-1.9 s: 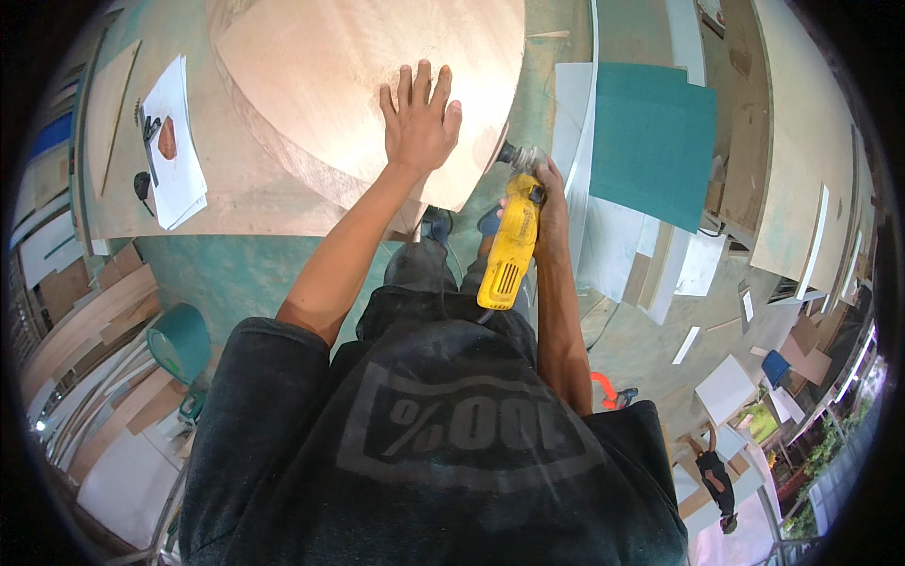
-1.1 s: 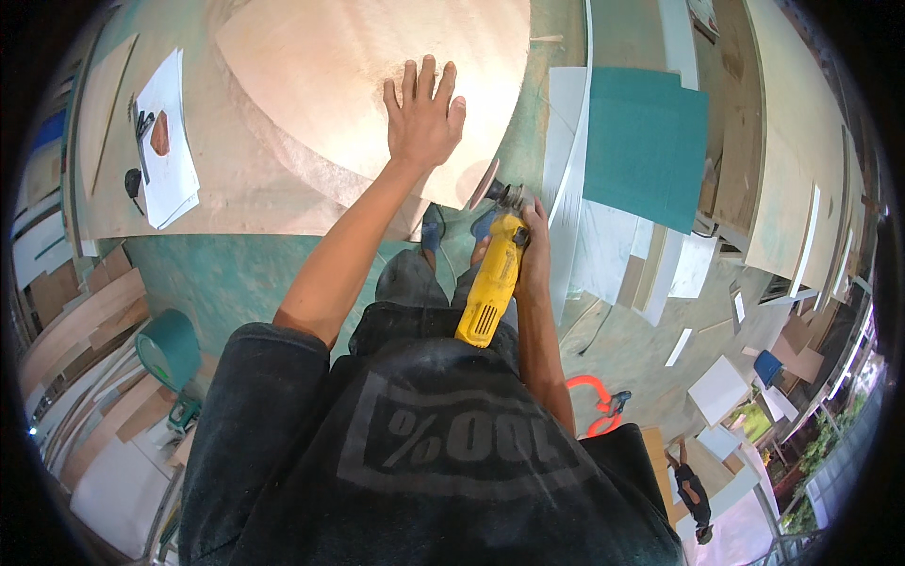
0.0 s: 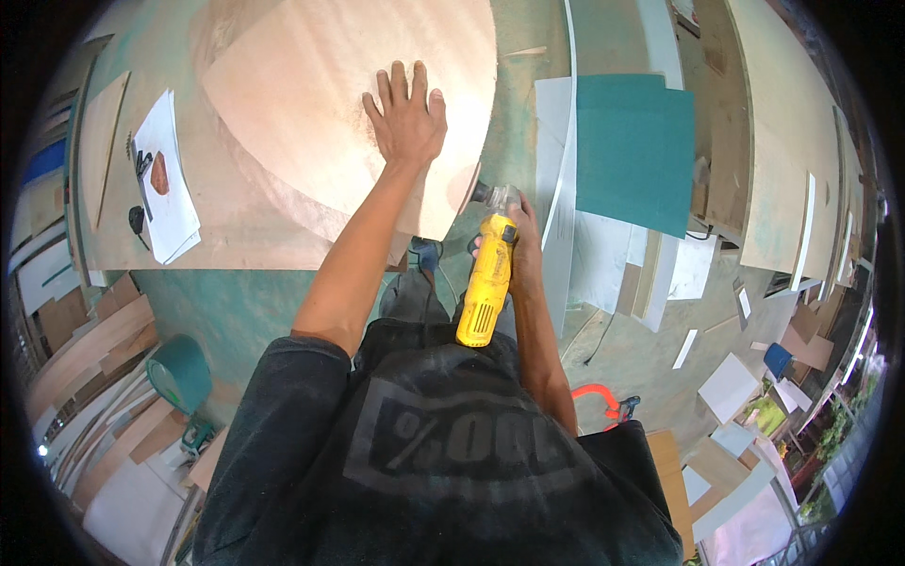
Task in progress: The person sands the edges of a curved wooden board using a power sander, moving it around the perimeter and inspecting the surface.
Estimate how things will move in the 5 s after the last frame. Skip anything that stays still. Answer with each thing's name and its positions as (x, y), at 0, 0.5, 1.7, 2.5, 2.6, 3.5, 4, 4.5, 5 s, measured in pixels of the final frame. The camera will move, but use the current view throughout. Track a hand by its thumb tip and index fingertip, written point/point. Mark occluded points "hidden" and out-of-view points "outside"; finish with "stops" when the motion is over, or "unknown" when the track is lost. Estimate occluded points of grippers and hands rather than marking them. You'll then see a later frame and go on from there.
yellow angle grinder sander: (489, 270) (500, 246) (528, 189) (533, 177) (529, 187) (530, 196) (534, 182) (539, 159) (545, 144)
left hand: (436, 93)/(417, 63) (432, 99)/(412, 69) (432, 103)/(415, 74) (431, 106)/(412, 76) (430, 105)/(411, 75) (430, 105)/(412, 76) (434, 105)/(416, 74) (434, 108)/(416, 77) (432, 113)/(415, 82)
right hand: (516, 205)/(513, 194) (523, 179)/(519, 171) (540, 117)/(529, 113) (541, 104)/(533, 103) (538, 113)/(532, 112) (540, 126)/(532, 122) (541, 115)/(533, 108) (545, 91)/(532, 87) (545, 77)/(531, 75)

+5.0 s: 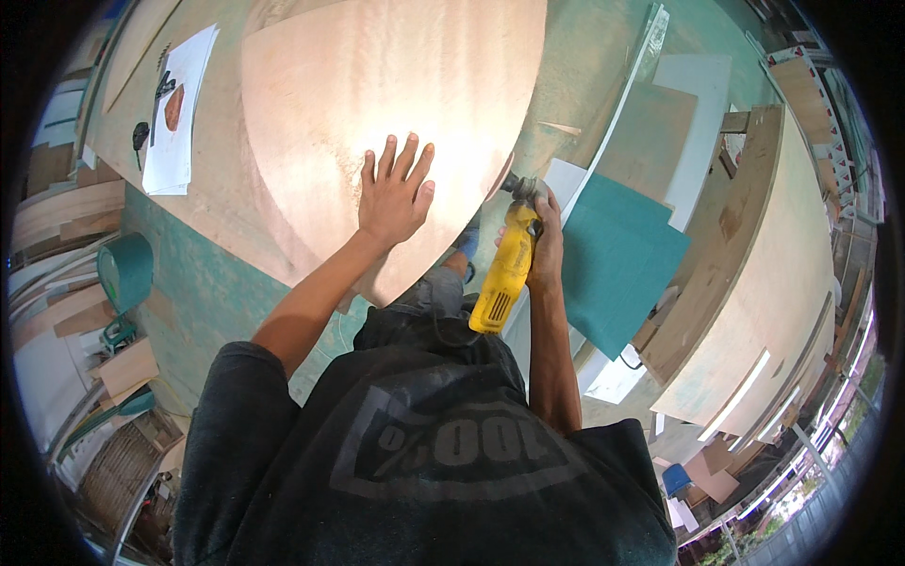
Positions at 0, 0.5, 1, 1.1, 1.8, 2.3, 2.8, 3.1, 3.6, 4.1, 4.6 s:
yellow angle grinder sander: (512, 259) (527, 238) (540, 219) (543, 214) (530, 233) (498, 267) (462, 309) (495, 285) (473, 298) (450, 322) (453, 314)
left hand: (428, 184)/(427, 146) (427, 188)/(428, 150) (426, 192)/(428, 154) (427, 192)/(428, 153) (427, 183)/(429, 146) (428, 179)/(429, 143) (432, 176)/(433, 139) (435, 171)/(437, 135) stops
right hand: (543, 201)/(536, 185) (557, 177)/(550, 164) (563, 157)/(557, 149) (565, 150)/(556, 142) (561, 170)/(542, 166) (534, 210)/(532, 190) (501, 260)/(501, 241) (535, 229)/(515, 224) (512, 249)/(507, 228) (489, 280)/(489, 255) (493, 271)/(496, 244)

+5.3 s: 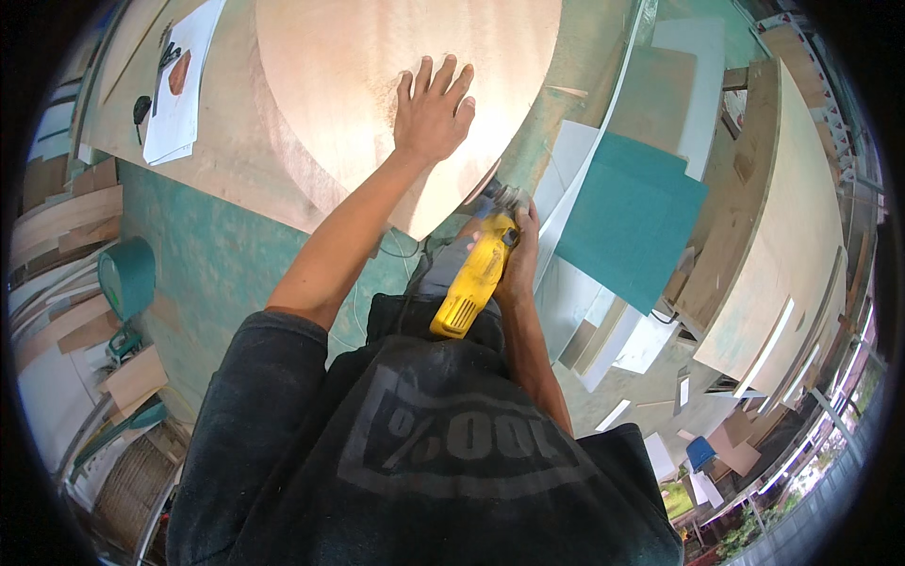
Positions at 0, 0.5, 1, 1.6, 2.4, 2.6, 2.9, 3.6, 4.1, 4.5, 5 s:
yellow angle grinder sander: (479, 267) (490, 254) (482, 266) (501, 245) (527, 216) (532, 211) (537, 206) (548, 187) (561, 165) (578, 149) (559, 181)
left hand: (469, 100)/(468, 68) (468, 102)/(468, 69) (466, 101)/(465, 69) (463, 104)/(462, 71) (460, 113)/(458, 79) (459, 115)/(458, 81) (458, 117)/(458, 81) (457, 119)/(457, 84) (457, 120)/(457, 85) (455, 119)/(456, 84) (481, 12)/outside
right hand: (522, 212)/(522, 195) (531, 195)/(527, 180) (522, 209)/(518, 194) unknown

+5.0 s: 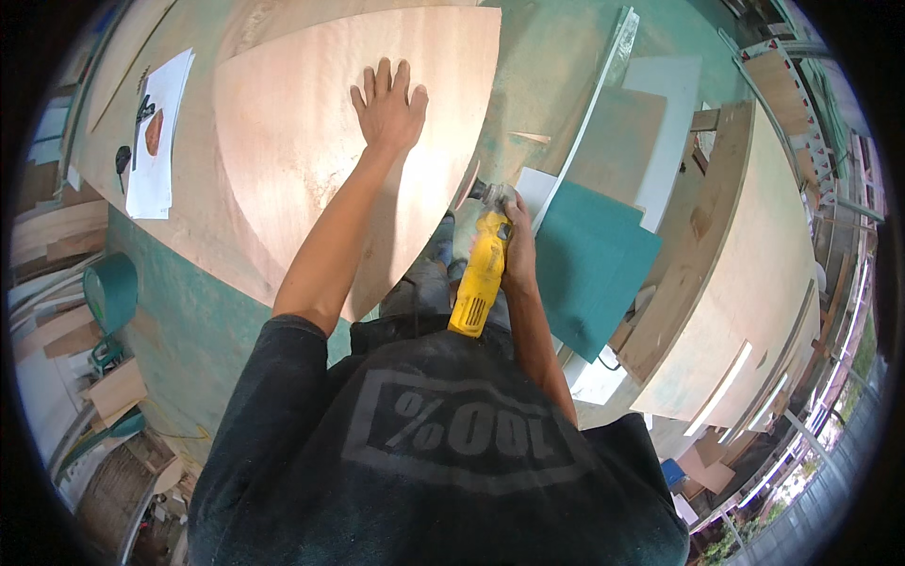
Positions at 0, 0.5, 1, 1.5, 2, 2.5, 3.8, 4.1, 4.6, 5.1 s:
yellow angle grinder sander: (484, 265) (482, 252) (492, 235) (510, 200) (521, 167) (531, 143) (523, 177) (524, 172) (527, 160) (528, 141)
right hand: (511, 205)/(507, 190) (507, 191)/(506, 184) (510, 173)/(508, 166) (526, 135)/(518, 132) (532, 101)/(524, 101) (537, 81)/(525, 81) (537, 111)/(525, 109) (535, 106)/(525, 106) (536, 94)/(526, 94) (536, 77)/(526, 78)

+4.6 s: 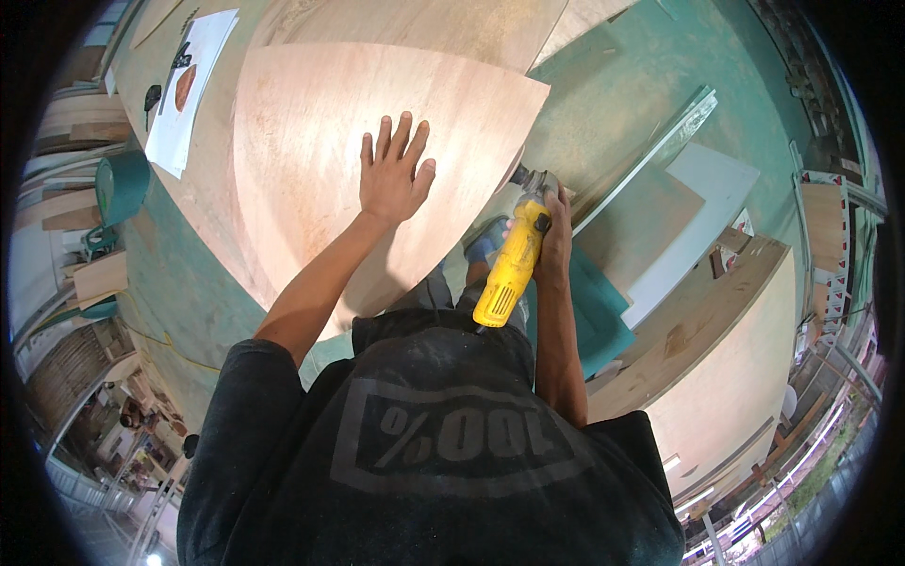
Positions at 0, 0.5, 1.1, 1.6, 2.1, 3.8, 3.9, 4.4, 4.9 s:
yellow angle grinder sander: (516, 253) (526, 234) (528, 243) (544, 220) (521, 239) (549, 202) (546, 210) (555, 196) (559, 186)
right hand: (551, 194)/(548, 180) (560, 175)/(556, 161) (564, 186)/(556, 173) (577, 163)/(568, 150) (552, 180)/(551, 169) (579, 142)/(568, 131) (577, 149)/(567, 138) (584, 137)/(573, 125) (589, 126)/(576, 116)

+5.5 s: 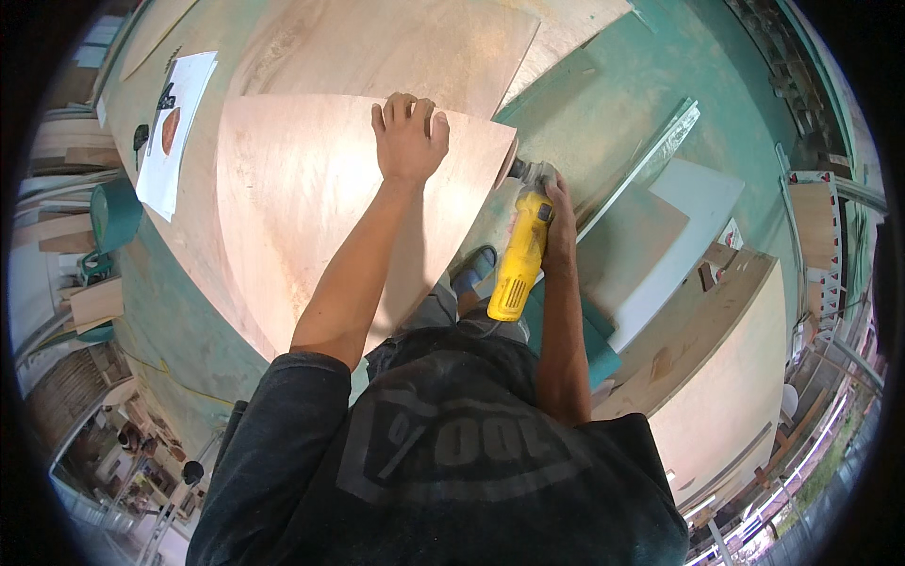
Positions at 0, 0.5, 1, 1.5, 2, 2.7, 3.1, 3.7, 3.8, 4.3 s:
yellow angle grinder sander: (523, 245) (527, 238) (531, 229) (527, 246) (516, 254) (477, 308) (478, 311) (508, 265) (508, 267) (487, 305)
right hand: (550, 186)/(542, 171) (554, 175)/(543, 162) (557, 169)/(546, 155) (554, 185)/(547, 171) (545, 193)/(537, 180) (511, 253)/(510, 236) (510, 256)/(508, 242) (537, 205)/(533, 192) (538, 209)/(533, 196) (518, 247)/(515, 232)

